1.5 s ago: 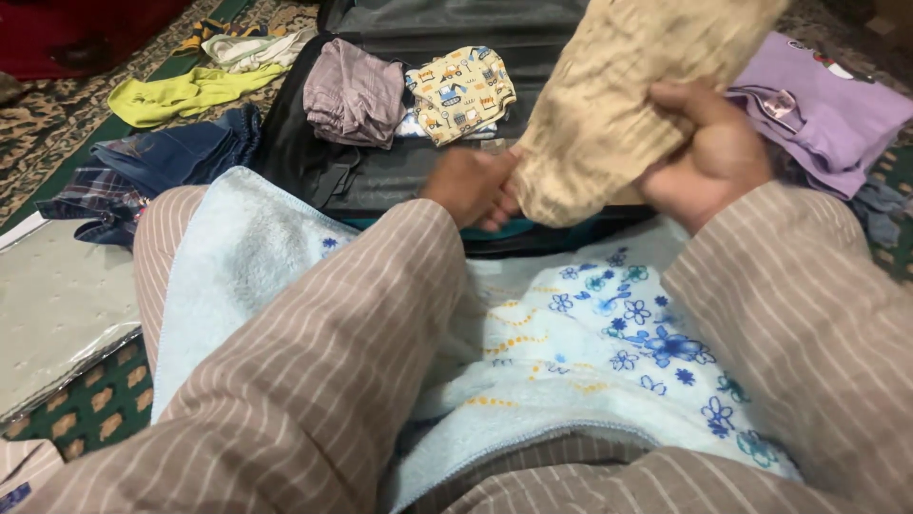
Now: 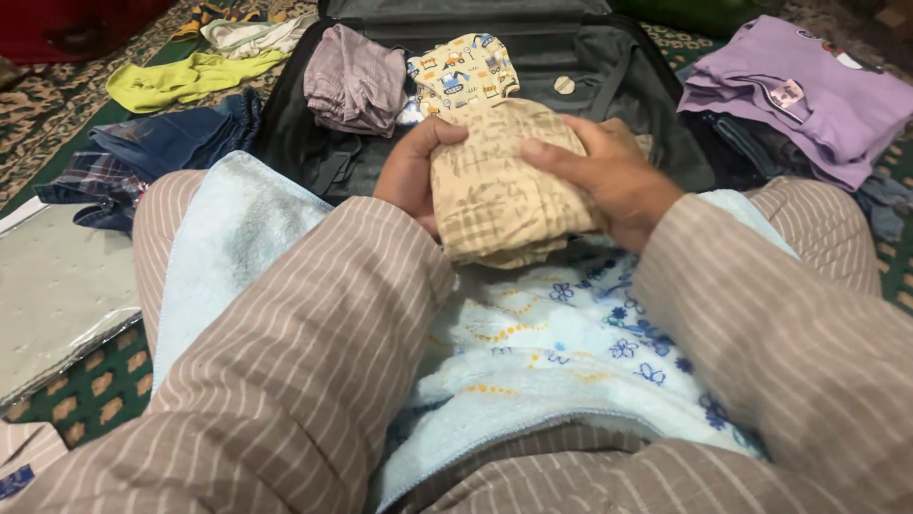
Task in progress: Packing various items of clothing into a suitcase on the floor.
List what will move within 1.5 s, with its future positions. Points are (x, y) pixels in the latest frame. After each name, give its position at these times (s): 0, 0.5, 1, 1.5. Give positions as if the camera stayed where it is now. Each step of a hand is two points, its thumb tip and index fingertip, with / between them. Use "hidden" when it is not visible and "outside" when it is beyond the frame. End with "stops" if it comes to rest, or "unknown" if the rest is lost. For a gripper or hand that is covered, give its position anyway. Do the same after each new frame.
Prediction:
beige patterned garment: (511, 183) (548, 167) (553, 220) (542, 176)
left hand: (458, 131)/(509, 124) (502, 147)/(521, 155) (508, 185)/(525, 164) (507, 162)/(511, 159)
right hand: (526, 146)/(532, 132) (578, 148)/(556, 127) (575, 167)/(538, 169) (569, 168)/(542, 153)

